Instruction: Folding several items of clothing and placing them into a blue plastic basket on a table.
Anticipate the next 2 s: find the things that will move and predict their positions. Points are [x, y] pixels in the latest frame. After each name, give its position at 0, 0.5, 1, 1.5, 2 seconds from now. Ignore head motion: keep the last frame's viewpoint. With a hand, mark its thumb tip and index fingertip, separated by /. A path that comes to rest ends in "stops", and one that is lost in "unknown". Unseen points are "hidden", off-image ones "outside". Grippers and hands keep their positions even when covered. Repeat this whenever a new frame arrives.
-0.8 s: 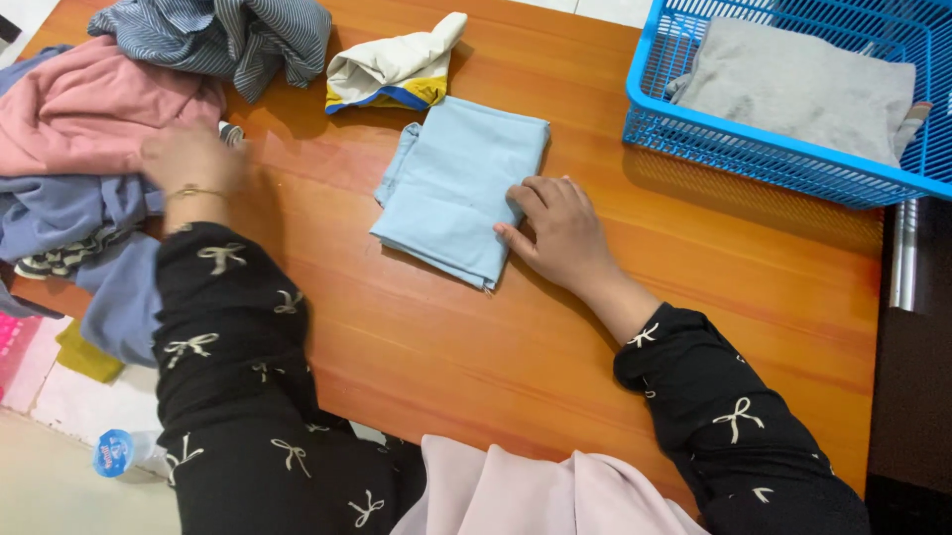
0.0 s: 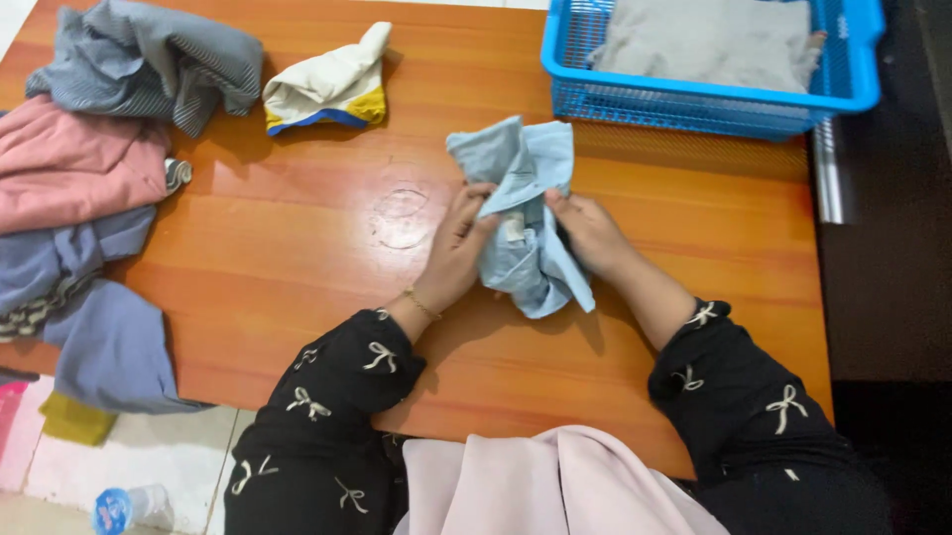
light blue shirt: [527, 217] [559, 232] [553, 226] [579, 242] [584, 256]
left hand: [491, 220]/[500, 201] [418, 183]/[407, 159] [521, 260]/[525, 209] [494, 231]/[484, 219] [509, 250]/[508, 222]
right hand: [549, 198]/[534, 211] [704, 192]/[725, 156] [610, 225]/[604, 211] [659, 229]/[652, 195] [633, 257]/[631, 234]

